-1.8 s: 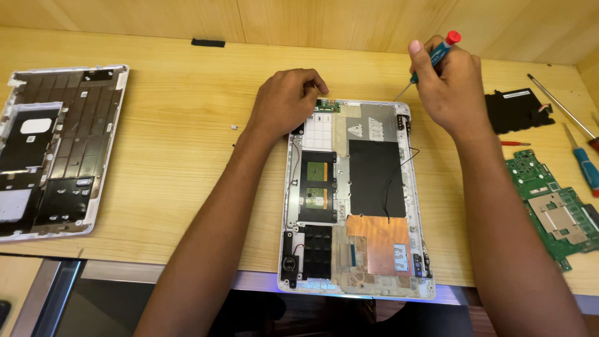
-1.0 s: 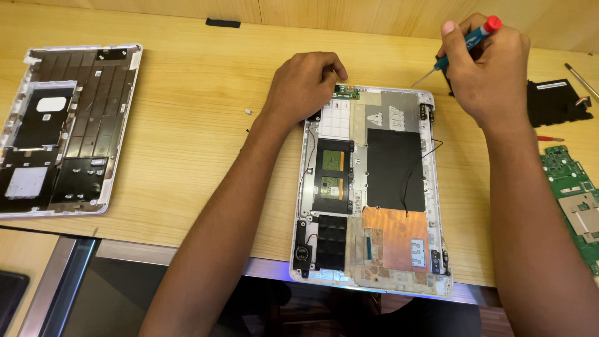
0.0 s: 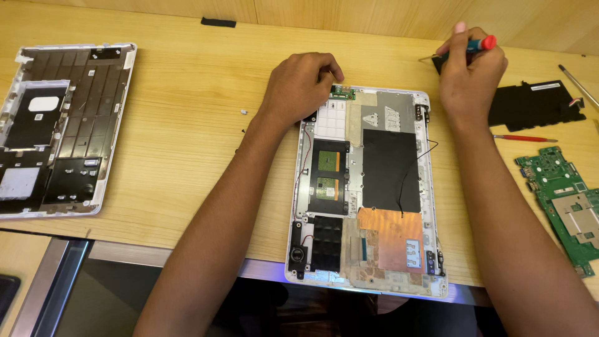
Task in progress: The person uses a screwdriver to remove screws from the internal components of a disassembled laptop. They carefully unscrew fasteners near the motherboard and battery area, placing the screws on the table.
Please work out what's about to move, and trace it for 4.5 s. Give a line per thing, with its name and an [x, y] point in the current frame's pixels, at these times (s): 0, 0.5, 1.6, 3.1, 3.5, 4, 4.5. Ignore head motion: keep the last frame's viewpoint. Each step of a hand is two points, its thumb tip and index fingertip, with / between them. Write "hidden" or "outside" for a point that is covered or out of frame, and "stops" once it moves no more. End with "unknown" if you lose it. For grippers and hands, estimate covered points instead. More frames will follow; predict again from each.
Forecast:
teal precision screwdriver with red cap: [459, 51] [452, 52] [446, 52] [440, 49] [441, 49] [434, 52] [423, 54]
right hand: [467, 21]/[445, 57] [449, 27]/[437, 58] [442, 30]/[431, 58] [433, 27]/[422, 58] [434, 28]/[424, 59] [424, 31]/[416, 61] [409, 52]/[404, 59]

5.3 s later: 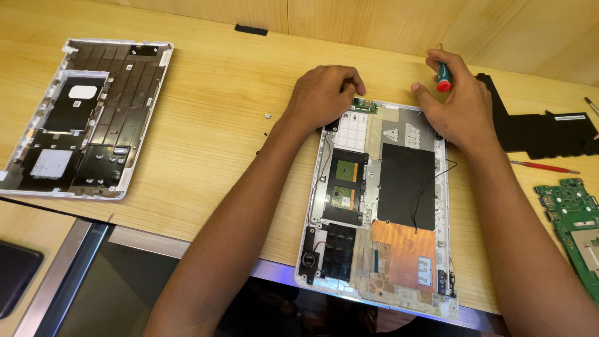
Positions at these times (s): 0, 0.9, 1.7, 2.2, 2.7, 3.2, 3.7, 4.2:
teal precision screwdriver with red cap: [443, 70] [446, 60] [438, 60] [436, 62] [436, 73] [437, 62] [439, 66] [431, 65]
right hand: [417, 87]/[428, 58] [429, 57]/[428, 79] [423, 60]/[420, 79] [420, 62]/[417, 80] [402, 77]/[432, 97] [416, 69]/[425, 59] [441, 52]/[430, 55] [409, 65]/[427, 56]

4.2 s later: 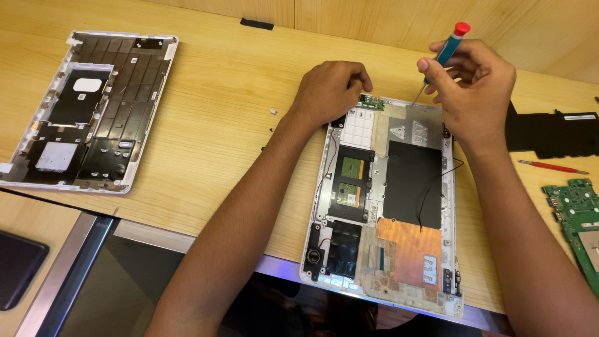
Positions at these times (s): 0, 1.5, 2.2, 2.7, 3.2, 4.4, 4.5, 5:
teal precision screwdriver with red cap: [441, 61] [447, 66] [445, 68] [448, 68] [449, 89] [446, 86] [449, 84] [441, 70]
left hand: [351, 82]/[368, 93] [350, 82]/[367, 93] [350, 82]/[367, 93] [350, 82]/[367, 93] [350, 81]/[366, 93] [402, 101]/[408, 94] [422, 114]/[420, 99] [426, 97]/[405, 97]
right hand: [418, 60]/[437, 52] [453, 38]/[485, 38] [470, 37]/[486, 40] [449, 41]/[498, 39] [429, 57]/[467, 82] [411, 61]/[456, 93] [412, 62]/[456, 94] [428, 55]/[433, 68]

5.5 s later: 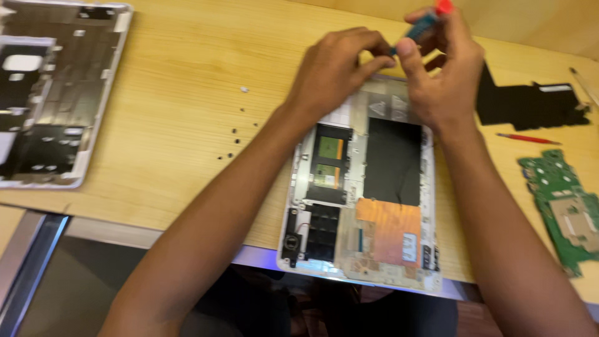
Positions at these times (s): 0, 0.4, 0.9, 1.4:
teal precision screwdriver with red cap: [409, 37] [390, 27] [392, 39] [394, 44]
green laptop motherboard: [564, 210] [564, 210] [583, 230] [573, 240]
left hand: [395, 62]/[383, 59] [382, 51]/[370, 53] [378, 60]/[371, 61] [379, 63]/[372, 65]
right hand: [406, 36]/[417, 22] [562, 109]/[581, 95] [557, 247]/outside [544, 258]/[541, 230]

